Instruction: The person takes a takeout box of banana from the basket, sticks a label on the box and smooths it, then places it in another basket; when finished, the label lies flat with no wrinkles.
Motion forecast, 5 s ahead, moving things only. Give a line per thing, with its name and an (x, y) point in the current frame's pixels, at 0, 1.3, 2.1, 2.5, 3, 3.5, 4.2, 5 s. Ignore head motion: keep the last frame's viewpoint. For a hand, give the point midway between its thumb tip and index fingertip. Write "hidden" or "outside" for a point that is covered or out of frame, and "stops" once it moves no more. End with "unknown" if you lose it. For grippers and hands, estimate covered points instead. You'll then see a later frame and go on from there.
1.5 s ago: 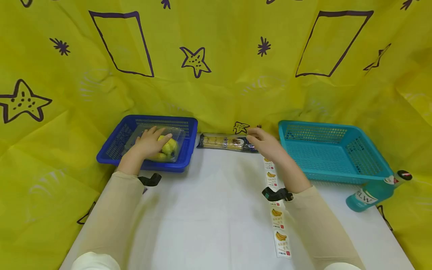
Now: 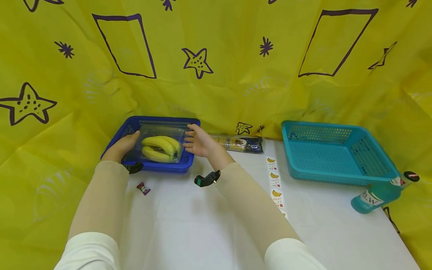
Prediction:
clear plastic box of bananas: (160, 146) (160, 145) (161, 145) (158, 142) (157, 131) (172, 127) (207, 140) (233, 154)
right hand: (190, 129) (182, 132) (183, 133) (179, 133) (181, 126) (200, 125) (240, 133) (264, 141)

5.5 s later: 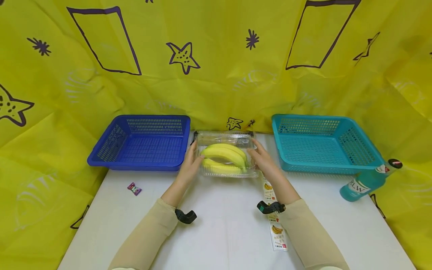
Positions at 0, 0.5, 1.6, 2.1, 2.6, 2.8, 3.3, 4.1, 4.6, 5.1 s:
left hand: (202, 146) (200, 149) (201, 151) (199, 151) (199, 151) (200, 151) (199, 151) (239, 168) (262, 203) (267, 202)
right hand: (253, 143) (251, 146) (250, 148) (254, 150) (264, 159) (265, 162) (265, 165) stops

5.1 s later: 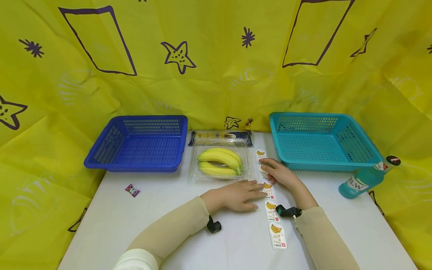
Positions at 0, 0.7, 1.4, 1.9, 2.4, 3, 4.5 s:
right hand: (264, 165) (264, 166) (266, 177) stops

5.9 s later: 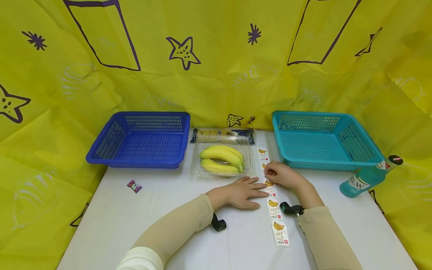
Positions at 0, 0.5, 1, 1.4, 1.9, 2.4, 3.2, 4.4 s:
white banana label sticker: (266, 169) (266, 169) (266, 169) (266, 169) (266, 168) (267, 164) (272, 160) (263, 158)
right hand: (269, 176) (271, 177) (273, 175) (273, 174) (270, 174) (272, 164) (273, 160) (265, 160)

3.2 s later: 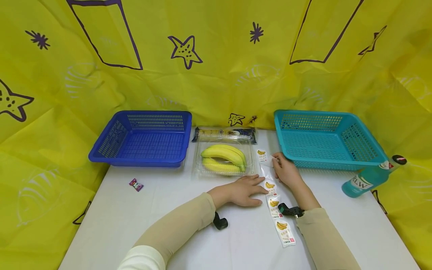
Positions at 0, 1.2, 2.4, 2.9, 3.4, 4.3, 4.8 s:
white banana label sticker: (273, 160) (264, 158) (262, 143) (262, 146) (263, 144) (263, 142) (257, 143)
right hand: (275, 159) (267, 159) (270, 145) (270, 145) (271, 145) (270, 142) (264, 140)

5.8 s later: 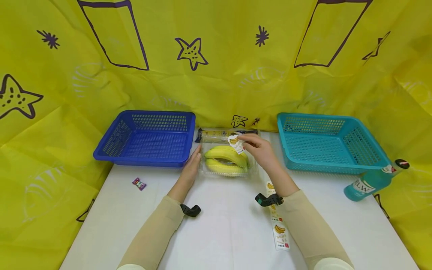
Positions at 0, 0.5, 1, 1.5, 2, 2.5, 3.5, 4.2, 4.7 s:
white banana label sticker: (236, 144) (232, 145) (231, 146) (230, 148) stops
right hand: (243, 140) (239, 141) (236, 145) (234, 146) (233, 148) (232, 149) (249, 140) (262, 146) (262, 148)

